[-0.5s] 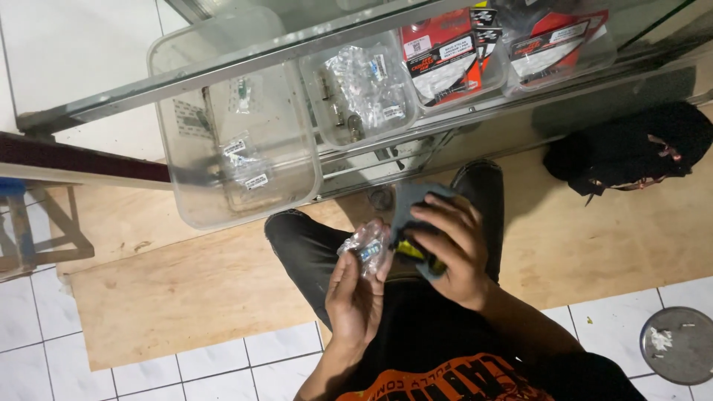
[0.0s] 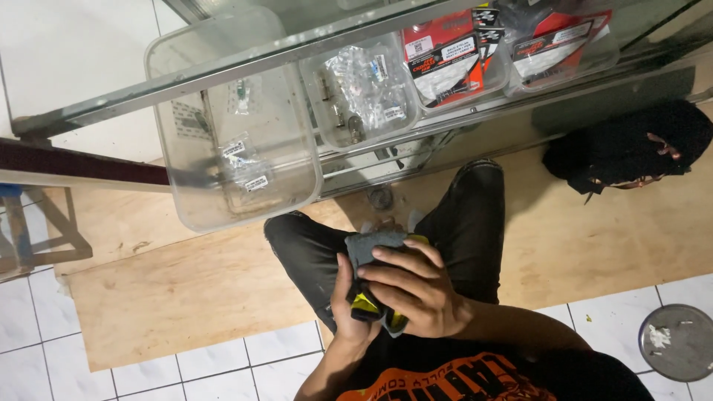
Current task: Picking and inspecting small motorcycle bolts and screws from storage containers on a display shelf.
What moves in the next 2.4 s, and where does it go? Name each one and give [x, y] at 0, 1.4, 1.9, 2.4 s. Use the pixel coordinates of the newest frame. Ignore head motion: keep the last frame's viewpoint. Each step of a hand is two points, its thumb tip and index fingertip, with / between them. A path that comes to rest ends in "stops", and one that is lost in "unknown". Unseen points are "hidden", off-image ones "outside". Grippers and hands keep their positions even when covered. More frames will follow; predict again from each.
grey and yellow cloth: [379, 276] [390, 267] [390, 267] [419, 238]
left hand: [341, 261]/[378, 246] [354, 261]/[379, 247] [334, 256]/[380, 252] [359, 261]/[379, 256]
right hand: [365, 285]/[366, 280] [377, 275]/[375, 270] [377, 282]/[374, 285] [397, 258]/[405, 246]

